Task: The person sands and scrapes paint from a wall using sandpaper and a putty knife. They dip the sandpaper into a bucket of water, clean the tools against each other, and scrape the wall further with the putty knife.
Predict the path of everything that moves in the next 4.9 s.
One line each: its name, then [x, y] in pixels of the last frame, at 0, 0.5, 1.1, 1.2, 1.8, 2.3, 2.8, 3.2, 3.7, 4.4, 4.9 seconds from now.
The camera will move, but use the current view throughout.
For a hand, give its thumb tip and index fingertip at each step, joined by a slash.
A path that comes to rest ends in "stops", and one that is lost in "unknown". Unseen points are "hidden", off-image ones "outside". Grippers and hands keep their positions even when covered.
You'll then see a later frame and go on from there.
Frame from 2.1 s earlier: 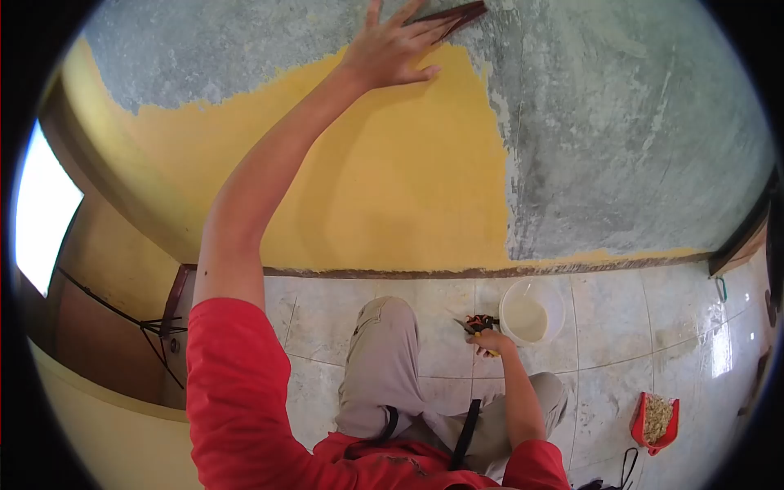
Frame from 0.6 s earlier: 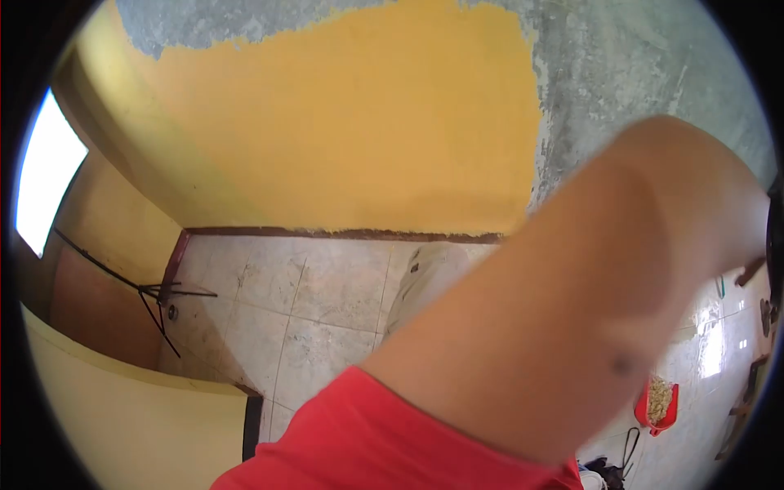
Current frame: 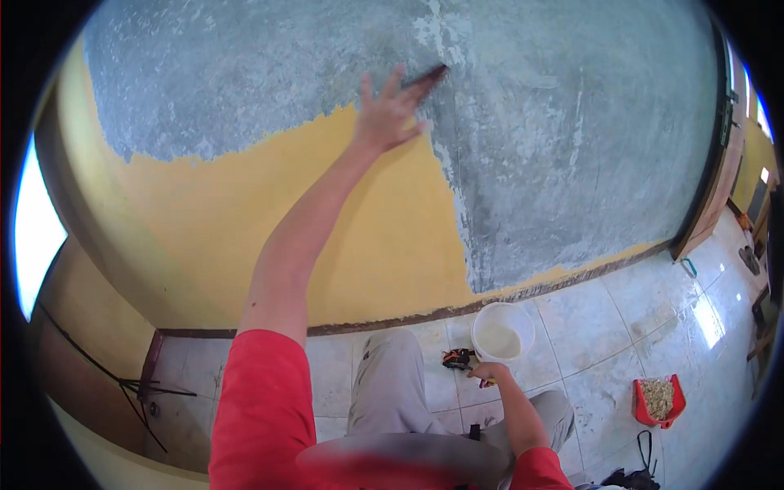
folded dark red sandpaper: [428, 81] [425, 108] [384, 78] [386, 81] [417, 91] [433, 114] [444, 152] [457, 152] [427, 121] [426, 128] [420, 122]
putty knife with yellow handle: [480, 371] [475, 377] [469, 377] [468, 376] [470, 375] [469, 374] [464, 373] stops
left hand: [425, 125]/[424, 83] [418, 161]/[423, 122] [408, 126]/[386, 87] [418, 130]/[393, 91] [451, 145]/[427, 101] [446, 160]/[435, 122] [440, 191]/[438, 156] [438, 195]/[457, 167] [433, 161]/[427, 125] [438, 169]/[426, 138] [437, 161]/[421, 132]

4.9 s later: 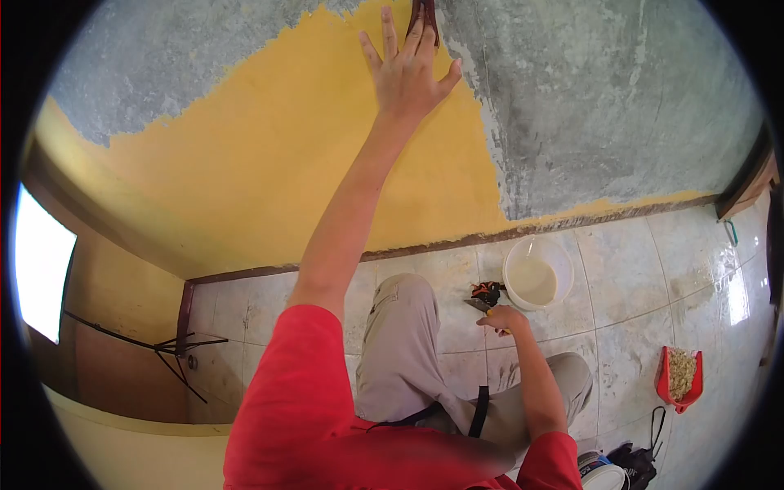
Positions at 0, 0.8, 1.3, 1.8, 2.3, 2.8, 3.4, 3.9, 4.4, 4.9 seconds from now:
folded dark red sandpaper: [424, 15] [450, 16] outside [392, 73] outside outside outside [285, 49] stops
putty knife with yellow handle: [490, 312] [484, 314] [483, 311] [488, 314] [488, 313] [474, 308] [460, 301] [475, 299] [482, 264] [484, 101]
left hand: [454, 64]/[428, 27] [482, 79]/[455, 27] [404, 44]/[385, 5] [394, 128]/[390, 82] [302, 47]/[305, 7] [319, 32]/outside [338, 45]/outside [293, 96]/[285, 63] [285, 79]/[280, 56] [284, 80]/[282, 57]
right hand: [478, 325]/[495, 329] [471, 325]/[488, 328] [469, 322]/[487, 326] [479, 321]/[493, 322] [477, 319]/[492, 325] [459, 316]/[477, 324] [447, 310]/[468, 318] [469, 300]/[483, 312] [476, 257]/[479, 261] [465, 84]/[483, 92]

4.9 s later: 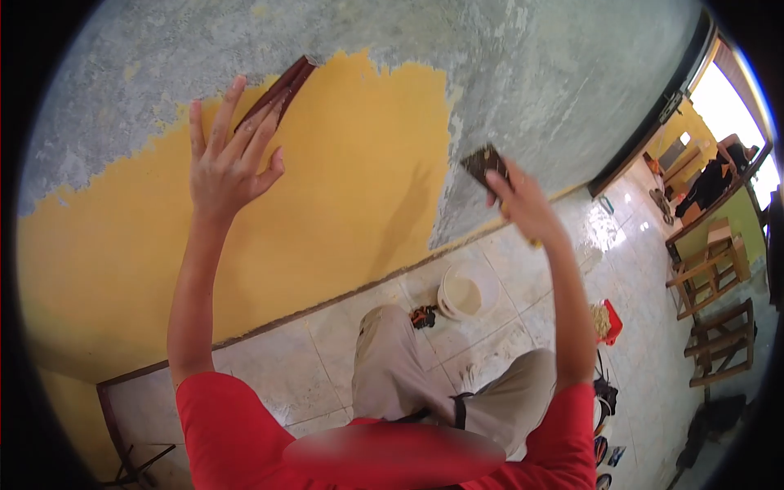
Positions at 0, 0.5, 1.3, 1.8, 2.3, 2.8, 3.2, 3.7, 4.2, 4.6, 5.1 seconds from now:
folded dark red sandpaper: [282, 88] [281, 91] [272, 91] [445, 112] [464, 112] [474, 106] [459, 110] [219, 29] hidden hidden hidden
putty knife with yellow handle: [501, 189] [491, 116] [477, 118] [466, 309] [435, 328] [418, 335] [432, 336] [452, 279] [484, 102] [478, 107] [476, 114]
left hand: [273, 140]/[274, 104] [269, 141]/[274, 105] [281, 145]/[265, 110] [423, 158]/[441, 116] [427, 155]/[470, 107] [434, 145]/[483, 103] [425, 144]/[479, 98] [252, 54]/outside [220, 53]/[200, 0] [230, 53]/outside [235, 47]/outside
right hand: [489, 174]/[492, 176] [475, 108]/[488, 105] [466, 104]/[482, 108] [460, 284]/[456, 301] [422, 314]/[430, 325] [403, 330]/[413, 333] [418, 327]/[427, 329] [447, 272]/[449, 272] [470, 94]/[486, 94] [460, 94]/[478, 98] [452, 93]/[472, 104]

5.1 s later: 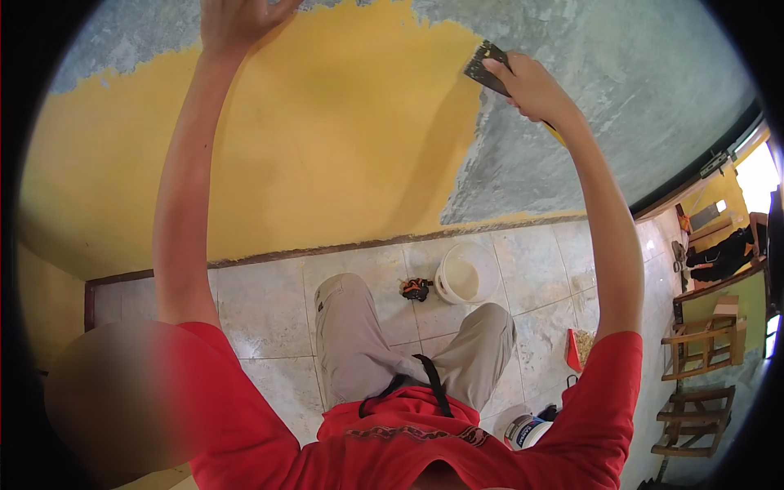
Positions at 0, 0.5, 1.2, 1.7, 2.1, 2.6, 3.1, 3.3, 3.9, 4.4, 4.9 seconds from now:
putty knife with yellow handle: [508, 86] [521, 71] [516, 70] [498, 65] [523, 102] [453, 237] [527, 94] [531, 58] [529, 65] [524, 65] [522, 63]
right hand: [488, 60]/[507, 77] [501, 55]/[515, 68] [494, 47]/[518, 62] [471, 39]/[498, 58] [513, 91]/[520, 101] [448, 209]/[448, 212] [509, 80]/[527, 83] [508, 50]/[531, 46] [502, 56]/[532, 54] [497, 51]/[525, 60] [494, 50]/[526, 56]

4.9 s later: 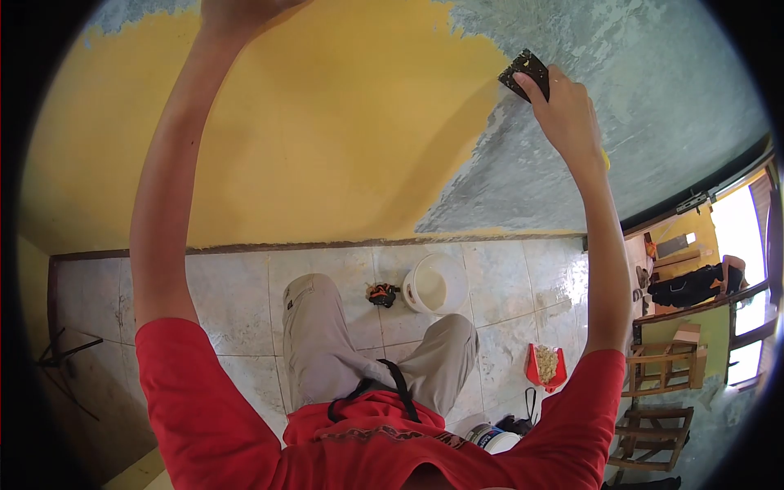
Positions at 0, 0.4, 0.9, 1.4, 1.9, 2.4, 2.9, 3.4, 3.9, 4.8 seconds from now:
putty knife with yellow handle: [543, 94] [533, 90] [556, 93] [547, 92] [549, 95] [546, 94] [542, 91] [541, 88] [526, 86] [466, 191]
right hand: [519, 76]/[546, 87] [510, 72]/[538, 83] [534, 72]/[559, 89] [520, 73]/[551, 81] [522, 74]/[551, 84] [516, 72]/[549, 89] [511, 70]/[547, 82] [505, 69]/[545, 82] [500, 65]/[533, 84] [451, 182]/[461, 190]

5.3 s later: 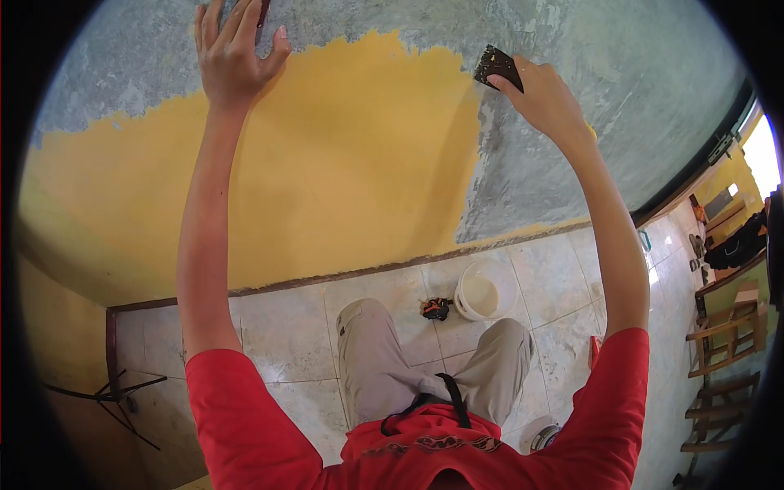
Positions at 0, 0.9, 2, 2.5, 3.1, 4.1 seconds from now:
putty knife with yellow handle: [517, 83] [510, 79] [513, 81] [510, 79] [501, 78] [507, 84]
right hand: [494, 77]/[517, 76] [480, 69]/[511, 69] [485, 70]/[515, 69] [478, 69]/[511, 68] [470, 69]/[500, 68] [474, 71]/[505, 77]

